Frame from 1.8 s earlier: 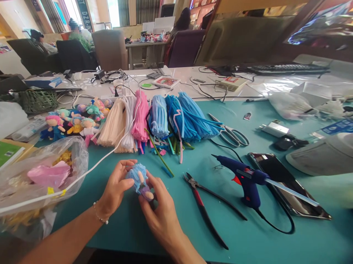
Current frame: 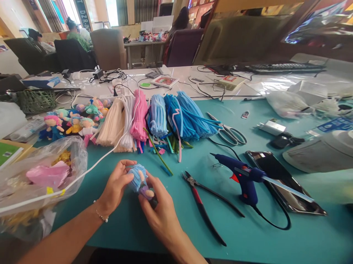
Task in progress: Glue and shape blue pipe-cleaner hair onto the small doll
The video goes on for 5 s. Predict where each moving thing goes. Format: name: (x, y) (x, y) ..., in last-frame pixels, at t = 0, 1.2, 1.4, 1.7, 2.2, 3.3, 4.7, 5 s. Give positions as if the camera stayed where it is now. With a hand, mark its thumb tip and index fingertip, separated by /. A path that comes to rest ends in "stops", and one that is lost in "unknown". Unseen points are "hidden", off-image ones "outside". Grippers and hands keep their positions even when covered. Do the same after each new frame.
small doll with blue hair and purple top: (141, 183) (142, 184) (141, 187) (119, 175) (124, 177) (149, 209) (145, 193) (144, 192)
short blue pipe-cleaner piece: hidden hidden hidden (139, 195) hidden (156, 204) (149, 201) (150, 200)
left hand: (134, 173)/(132, 164) (138, 179)/(135, 160) (133, 174)/(132, 159) (117, 156)/(124, 150) (118, 159)/(123, 156) (145, 207)/(145, 183) (144, 203)/(144, 182) (144, 199)/(143, 180)
right hand: (144, 193)/(140, 171) (143, 192)/(144, 173) (152, 187)/(146, 173) (168, 181)/(162, 180) (144, 197)/(144, 204) (163, 206)/(161, 216) (156, 197)/(157, 209) (157, 197)/(159, 210)

